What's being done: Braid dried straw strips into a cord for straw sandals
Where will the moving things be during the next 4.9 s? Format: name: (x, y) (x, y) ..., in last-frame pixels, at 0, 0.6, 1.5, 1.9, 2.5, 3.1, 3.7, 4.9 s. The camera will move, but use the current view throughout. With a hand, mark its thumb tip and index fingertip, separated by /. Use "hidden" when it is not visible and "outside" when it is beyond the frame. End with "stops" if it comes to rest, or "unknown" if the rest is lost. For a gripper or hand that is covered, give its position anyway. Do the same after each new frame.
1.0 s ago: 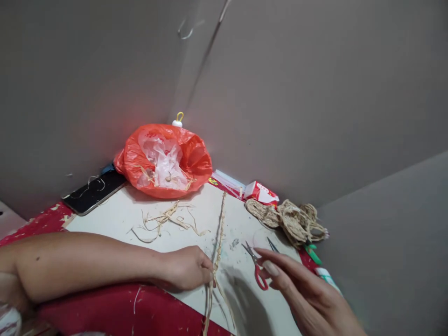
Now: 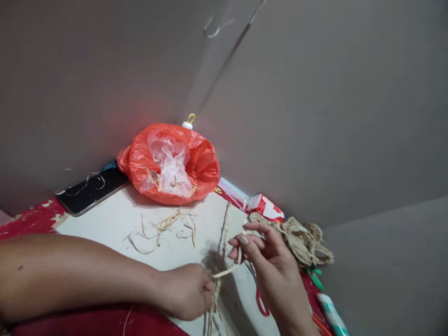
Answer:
braided straw cord: (221, 254) (227, 264) (230, 262) (230, 260) (230, 259) (232, 261) stops
dried straw strip: (230, 270) (238, 331) hidden hidden hidden hidden hidden hidden
left hand: (211, 304)/(212, 317) (226, 300)/(214, 318) (237, 302)/(228, 331) (238, 300)/(229, 332) (234, 298)/(223, 322) (228, 299)/(214, 316) (221, 297)/(214, 313) (236, 307)/(217, 323)
right hand: (241, 236)/(241, 228) (238, 320)/outside (224, 320)/(217, 334) (222, 315)/(216, 330) (219, 316)/(219, 293) (229, 304)/(223, 322) (236, 304)/(228, 319) (213, 302)/(204, 330)

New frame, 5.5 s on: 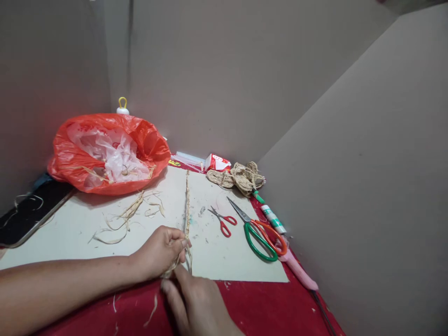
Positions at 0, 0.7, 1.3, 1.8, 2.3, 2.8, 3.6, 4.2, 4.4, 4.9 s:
braided straw cord: (187, 217) (188, 212) (193, 211) (190, 214) (191, 219) (196, 219) (190, 216) (189, 215) stops
left hand: (194, 240)/(188, 255) (190, 239)/(182, 255) (193, 241)/(192, 256) (177, 261)/(176, 265) (162, 297)/(165, 297) (200, 251)/(192, 259) (185, 243)/(186, 259) (192, 245)/(182, 258) (189, 248)/(179, 258) (190, 247)/(184, 266)
right hand: (170, 284)/(169, 282) (184, 234)/(181, 252) (187, 235)/(191, 260) (190, 237)/(193, 259) (192, 240)/(187, 257) (191, 240)/(190, 259) (187, 240)/(186, 259) (185, 246)/(185, 263) (187, 249)/(190, 264) (182, 253)/(184, 274)

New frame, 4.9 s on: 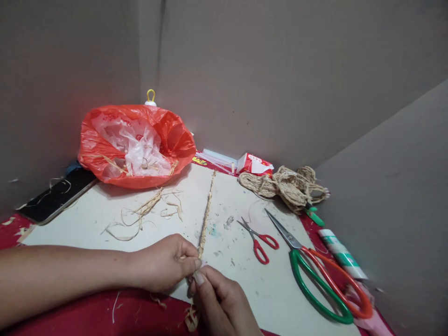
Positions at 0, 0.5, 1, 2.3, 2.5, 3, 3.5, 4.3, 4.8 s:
left hand: (207, 265)/(196, 288) (212, 267)/(200, 292) (211, 263)/(198, 280) (206, 269)/(211, 284) (205, 280)/(210, 281) (200, 264)/(201, 279) (195, 266)/(200, 290) (204, 269)/(188, 280) (209, 274)/(194, 283)
right hand: (194, 270)/(195, 297) (192, 283)/(187, 277) (246, 285)/(221, 270) (204, 260)/(204, 292) (198, 263)/(198, 301) (199, 262)/(196, 287) (197, 266)/(198, 292) (204, 270)/(211, 298) (190, 293)/(187, 303)

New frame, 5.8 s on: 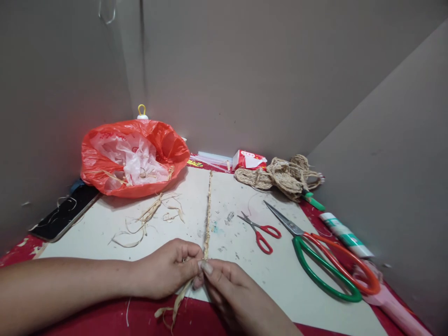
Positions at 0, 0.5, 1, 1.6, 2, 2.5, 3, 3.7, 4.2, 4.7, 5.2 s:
braided straw cord: (207, 224) (208, 228) (213, 233) (209, 231) (205, 225) (205, 226) (206, 226) (203, 230) (202, 232) (205, 227) (223, 182)
left hand: (214, 264)/(202, 283) (208, 268)/(201, 289) (218, 290)/(213, 288) (213, 267)/(200, 286) (207, 262)/(201, 285) (204, 268)/(194, 280) (207, 272)/(194, 282) (208, 276)/(190, 282) (208, 279)/(201, 280) (198, 272)/(189, 277) (214, 183)/(203, 190)
right hand: (202, 259)/(202, 288) (200, 260)/(201, 290) (202, 272)/(207, 300) (204, 268)/(208, 290) (197, 268)/(202, 291) (200, 275)/(199, 293) (197, 280)/(201, 303) outside (199, 252)/(205, 277) (194, 251)/(207, 276) (216, 229)/(211, 242)

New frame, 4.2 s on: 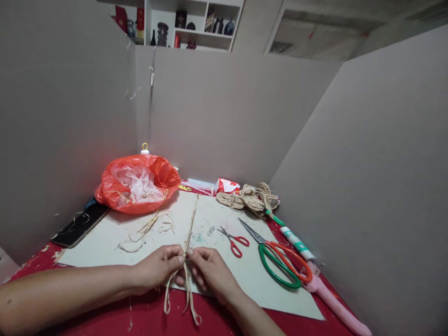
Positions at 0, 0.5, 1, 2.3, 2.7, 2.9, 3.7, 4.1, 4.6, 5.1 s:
braided straw cord: (190, 232) (192, 230) (203, 199) (220, 226) (229, 231) (222, 235) (206, 207) stops
left hand: (192, 257)/(189, 266) (187, 262)/(181, 268) (198, 199)/(191, 204) (195, 259)/(190, 267) (202, 264)/(190, 274) (201, 272)/(191, 279) (191, 230)/(191, 237) (191, 236)/(192, 245) (190, 229)/(190, 238) (188, 213)/(188, 224)
right hand: (187, 246)/(192, 267) (185, 247)/(194, 266) (199, 232)/(197, 243) (214, 225)/(212, 239) (230, 219)/(227, 227) (224, 223)/(224, 231) (208, 193)/(209, 203) (204, 190)/(206, 203) (207, 204)/(206, 205) (207, 205)/(208, 209)

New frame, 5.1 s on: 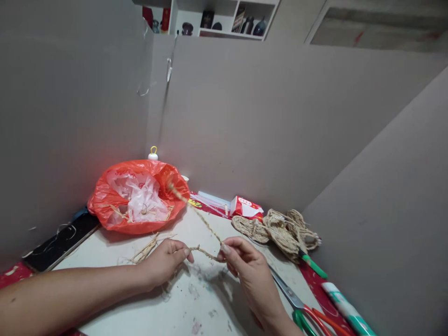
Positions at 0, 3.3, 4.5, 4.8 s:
braided straw cord: (219, 243) (251, 266) (253, 255) (207, 260)
left hand: (194, 247)/(192, 261) (196, 263)/(197, 286) (206, 276)/(198, 294) (205, 271)/(200, 289)

